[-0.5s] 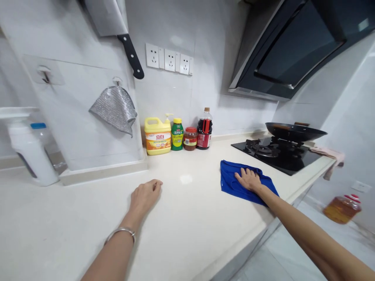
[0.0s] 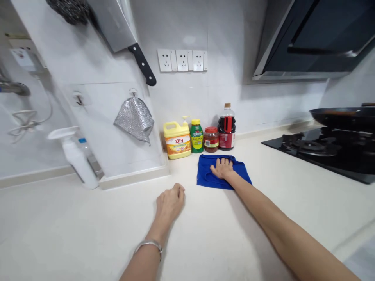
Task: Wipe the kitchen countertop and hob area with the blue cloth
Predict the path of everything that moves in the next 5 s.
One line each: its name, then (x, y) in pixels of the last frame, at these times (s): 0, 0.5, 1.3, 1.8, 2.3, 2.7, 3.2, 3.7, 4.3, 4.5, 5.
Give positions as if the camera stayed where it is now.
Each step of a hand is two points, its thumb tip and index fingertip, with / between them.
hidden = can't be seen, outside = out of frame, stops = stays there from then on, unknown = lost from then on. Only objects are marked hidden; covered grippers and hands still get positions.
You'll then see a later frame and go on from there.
blue cloth: (221, 171) (211, 211) (282, 204) (228, 193) (223, 231) (268, 253) (304, 221) (239, 267) (244, 255) (289, 224) (329, 202)
left hand: (179, 190)/(181, 190) (167, 184)/(167, 180) (171, 189)/(176, 193) (173, 191)/(174, 193) (172, 189)/(174, 195) (171, 189)/(176, 193) (173, 187)/(177, 191) (175, 189)/(175, 190) (171, 187)/(173, 188) (173, 185)/(174, 188) (175, 186)/(176, 189)
right hand: (211, 165)/(218, 160) (197, 209)/(195, 188) (262, 193)/(259, 179) (215, 187)/(218, 175) (199, 231)/(197, 204) (259, 259)/(239, 221) (288, 217)/(277, 196) (218, 271)/(215, 225) (248, 270)/(227, 224) (286, 222)/(268, 197) (313, 196)/(309, 183)

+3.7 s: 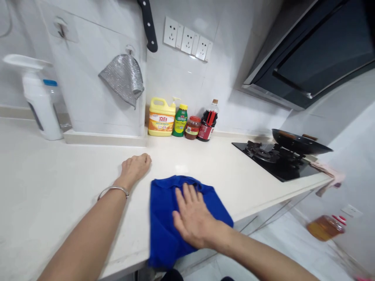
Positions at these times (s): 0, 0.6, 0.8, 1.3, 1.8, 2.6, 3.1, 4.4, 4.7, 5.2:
blue cloth: (185, 217) (191, 208) (228, 196) (258, 190) (191, 218) (193, 164) (252, 172) (178, 207) (168, 176) (206, 154)
left hand: (147, 159)/(147, 161) (144, 157)/(145, 160) (146, 156)/(146, 160) (149, 156)/(148, 161) (147, 160)/(148, 162) (145, 156)/(148, 159) (145, 154)/(145, 159) (146, 154)/(148, 157) (138, 149)/(141, 150) (141, 150)/(142, 153)
right hand: (169, 217)/(175, 190) (190, 216)/(185, 189) (226, 194)/(220, 178) (250, 185)/(251, 177) (177, 223)/(172, 198) (185, 157)/(184, 150) (245, 164)/(244, 160) (170, 214)/(160, 191) (160, 170)/(155, 160) (201, 149)/(199, 144)

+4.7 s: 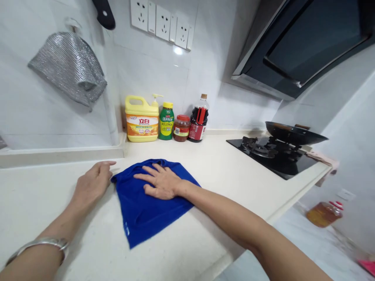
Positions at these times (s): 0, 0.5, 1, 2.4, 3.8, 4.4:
blue cloth: (152, 195) (200, 157) (245, 165) (185, 225) (178, 211) (174, 211)
left hand: (107, 164)/(116, 164) (113, 166)/(118, 168) (113, 165)/(116, 167) (126, 177)/(128, 177) (153, 255)/(152, 263) (130, 187)/(133, 185)
right hand: (141, 189)/(134, 176) (193, 152)/(191, 147) (238, 158)/(237, 154) (167, 219)/(160, 194) (194, 168)/(186, 165) (190, 173)/(183, 168)

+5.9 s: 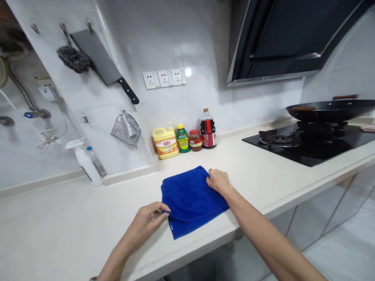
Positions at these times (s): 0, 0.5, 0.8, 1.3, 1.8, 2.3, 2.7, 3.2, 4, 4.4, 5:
left hand: (168, 212)/(170, 214) (173, 232)/(174, 232) (173, 234)/(174, 233) (173, 232)/(173, 228) (172, 229)/(171, 225) (176, 237)/(177, 234) (163, 214)/(165, 217) (169, 186)/(168, 187) (164, 183)/(163, 182) (161, 181)/(162, 178) (172, 189)/(175, 181)
right hand: (209, 177)/(209, 176) (208, 174)/(205, 173) (228, 190)/(225, 190) (228, 202)/(224, 202) (229, 205)/(227, 204) (236, 199)/(230, 199) (231, 204)/(222, 197) (230, 202)/(222, 199) (231, 202)/(223, 199) (231, 202)/(223, 198) (176, 239)/(171, 231)

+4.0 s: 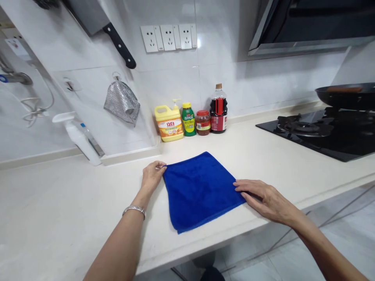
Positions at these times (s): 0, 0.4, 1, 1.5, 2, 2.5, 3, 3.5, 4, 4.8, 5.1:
blue cloth: (200, 190) (200, 190) (202, 189) (199, 193) (198, 195) (207, 193) (214, 195) (210, 153) (264, 146) (277, 185) (211, 204)
left hand: (166, 167)/(165, 166) (163, 166)/(164, 162) (175, 174)/(178, 166) (174, 174)/(177, 167) (186, 177)/(185, 167) (178, 173)/(179, 163) (170, 168)/(168, 159) (170, 168)/(166, 162) (170, 168)/(167, 162) (172, 168)/(170, 163) (168, 165)/(169, 161)
right hand: (244, 196)/(234, 191) (245, 195)/(235, 190) (179, 234)/(174, 225) (182, 270)/(173, 266) (196, 179)/(193, 166) (206, 180)/(203, 168) (201, 190)/(195, 173) (202, 148)/(204, 142) (255, 140)/(258, 135) (261, 181)/(262, 167) (195, 205)/(193, 182)

